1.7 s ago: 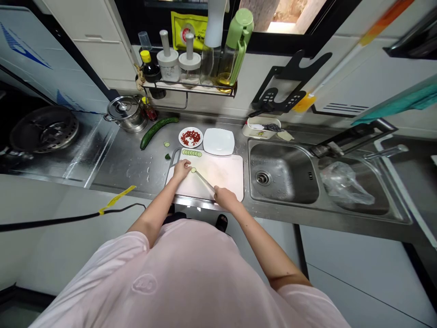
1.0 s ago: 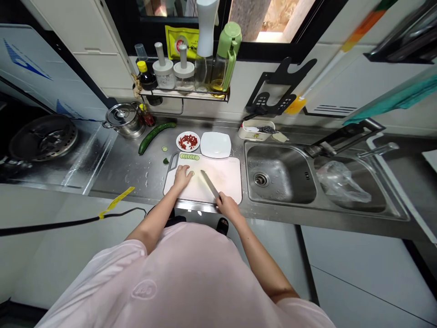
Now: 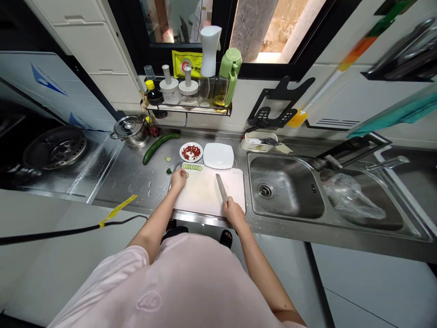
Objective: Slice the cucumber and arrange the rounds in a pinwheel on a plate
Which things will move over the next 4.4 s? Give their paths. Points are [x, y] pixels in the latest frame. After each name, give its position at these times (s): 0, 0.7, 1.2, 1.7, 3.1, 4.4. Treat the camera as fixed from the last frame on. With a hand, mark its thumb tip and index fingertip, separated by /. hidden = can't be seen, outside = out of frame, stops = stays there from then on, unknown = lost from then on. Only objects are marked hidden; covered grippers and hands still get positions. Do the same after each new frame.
kitchen knife: [223, 190] [222, 189] [222, 189] [222, 189] [206, 196] [204, 194]
cucumber slice: hidden hidden [200, 168] [200, 172] [197, 182] [196, 183]
left hand: [185, 174]/[186, 173] [192, 172]/[193, 169] [199, 171]/[200, 166] [197, 173]/[199, 169] [194, 180]/[192, 178] [194, 180]/[192, 178]
right hand: [225, 202]/[226, 203] [226, 203]/[227, 203] [226, 202]/[227, 203] [226, 203]/[227, 203] [213, 207]/[214, 207] [211, 208]/[210, 206]

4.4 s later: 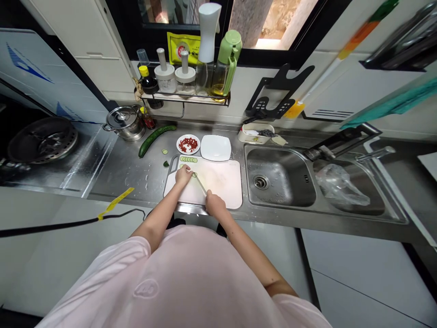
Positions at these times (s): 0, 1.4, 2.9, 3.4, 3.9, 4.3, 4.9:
kitchen knife: [202, 186] [203, 186] [205, 190] [203, 187] [205, 190] [214, 185] [221, 180]
right hand: [209, 199]/[208, 198] [210, 200]/[209, 199] [213, 204]/[212, 204] [210, 198]/[208, 197] [213, 204]/[213, 203] [217, 198]/[220, 199] [225, 192]/[226, 195]

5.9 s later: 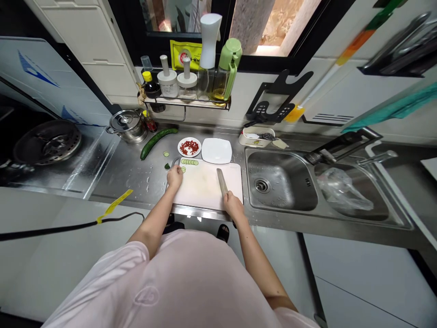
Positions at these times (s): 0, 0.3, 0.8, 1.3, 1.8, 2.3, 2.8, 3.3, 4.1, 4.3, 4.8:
kitchen knife: [223, 183] [222, 183] [222, 183] [222, 183] [221, 184] [215, 186] [210, 187] stops
cucumber slice: hidden hidden hidden [196, 162] [198, 168] [200, 174] stops
left hand: [179, 171]/[181, 169] [180, 171]/[181, 169] [181, 170]/[183, 167] [196, 165]/[196, 160] [197, 168]/[197, 166] [197, 173]/[197, 170] stops
right hand: [226, 195]/[226, 197] [226, 195]/[226, 197] [226, 195]/[227, 197] [226, 195]/[226, 197] [225, 195]/[226, 197] [221, 197]/[222, 199] [216, 198]/[217, 199] [216, 199]/[216, 199] stops

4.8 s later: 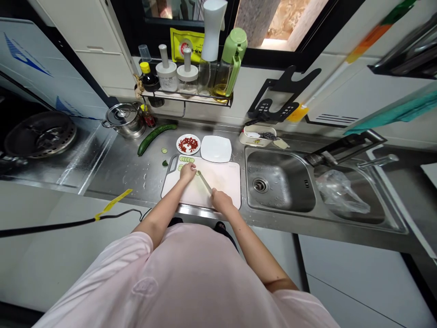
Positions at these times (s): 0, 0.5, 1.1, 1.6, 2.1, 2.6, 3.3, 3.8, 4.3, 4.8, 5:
kitchen knife: [206, 184] [207, 186] [206, 184] [206, 183] [207, 187] [207, 185] [208, 189] [217, 182] stops
right hand: [214, 196]/[213, 195] [216, 199]/[214, 199] [213, 196]/[212, 196] [213, 196]/[211, 196] [214, 199]/[213, 198] [213, 198]/[212, 197] [216, 203]/[215, 202] [219, 196]/[222, 197] stops

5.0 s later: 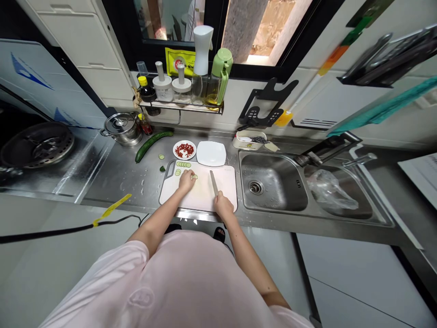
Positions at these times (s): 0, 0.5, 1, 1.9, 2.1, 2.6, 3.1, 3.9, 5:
kitchen knife: [214, 184] [214, 184] [214, 185] [213, 184] [213, 184] [213, 183] [213, 184] [206, 190] [202, 191]
cucumber slice: [195, 177] [188, 182] [177, 176] hidden hidden hidden [176, 174] stops
cucumber slice: hidden hidden hidden hidden hidden [189, 165] [195, 175] stops
left hand: [194, 178]/[194, 176] [189, 181]/[188, 181] [175, 175]/[175, 175] [183, 170]/[183, 166] [189, 168]/[188, 162] [189, 167]/[189, 164] [194, 174]/[194, 172] [191, 176]/[191, 173] [190, 175]/[191, 173]
right hand: [218, 197]/[218, 197] [218, 198]/[218, 197] [218, 198]/[217, 197] [217, 198]/[217, 197] [217, 198]/[217, 197] [218, 198]/[217, 197] [218, 198]/[217, 197] [212, 201]/[212, 202] [210, 205]/[208, 203]

